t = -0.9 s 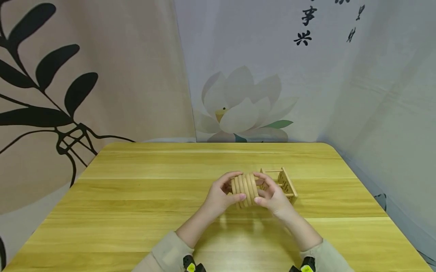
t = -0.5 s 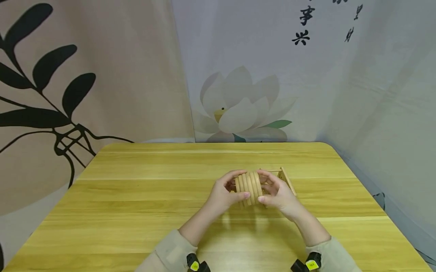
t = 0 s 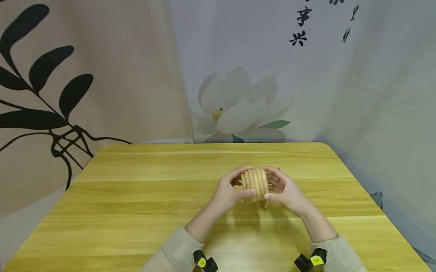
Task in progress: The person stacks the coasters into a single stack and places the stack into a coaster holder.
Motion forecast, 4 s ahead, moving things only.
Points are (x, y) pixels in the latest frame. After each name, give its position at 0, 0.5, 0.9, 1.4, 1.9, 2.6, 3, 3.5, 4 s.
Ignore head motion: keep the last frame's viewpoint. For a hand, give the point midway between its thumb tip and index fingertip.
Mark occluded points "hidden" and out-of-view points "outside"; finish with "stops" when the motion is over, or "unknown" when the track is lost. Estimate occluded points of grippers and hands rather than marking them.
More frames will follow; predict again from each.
stack of round wooden coasters: (255, 184) (261, 181) (267, 178) (273, 174) (278, 171) (281, 170) (281, 172) (280, 174) (279, 175)
left hand: (250, 178) (256, 174) (262, 171) (268, 166) (274, 164) (277, 164) (279, 166) (278, 168) (276, 169)
right hand: (258, 180) (263, 177) (270, 174) (276, 170) (280, 167) (281, 168) (282, 169) stops

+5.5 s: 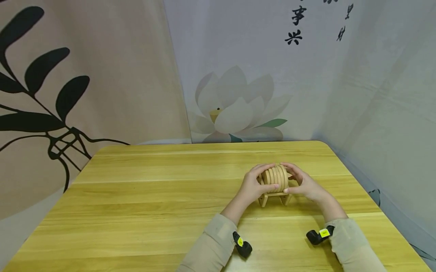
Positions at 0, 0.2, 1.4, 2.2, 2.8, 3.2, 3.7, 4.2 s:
left hand: (273, 174) (273, 174) (266, 170) (236, 178) (190, 184) (167, 176) (161, 172) (157, 171)
right hand: (278, 176) (278, 177) (278, 173) (291, 180) (298, 176) (299, 170) (300, 164) (297, 167)

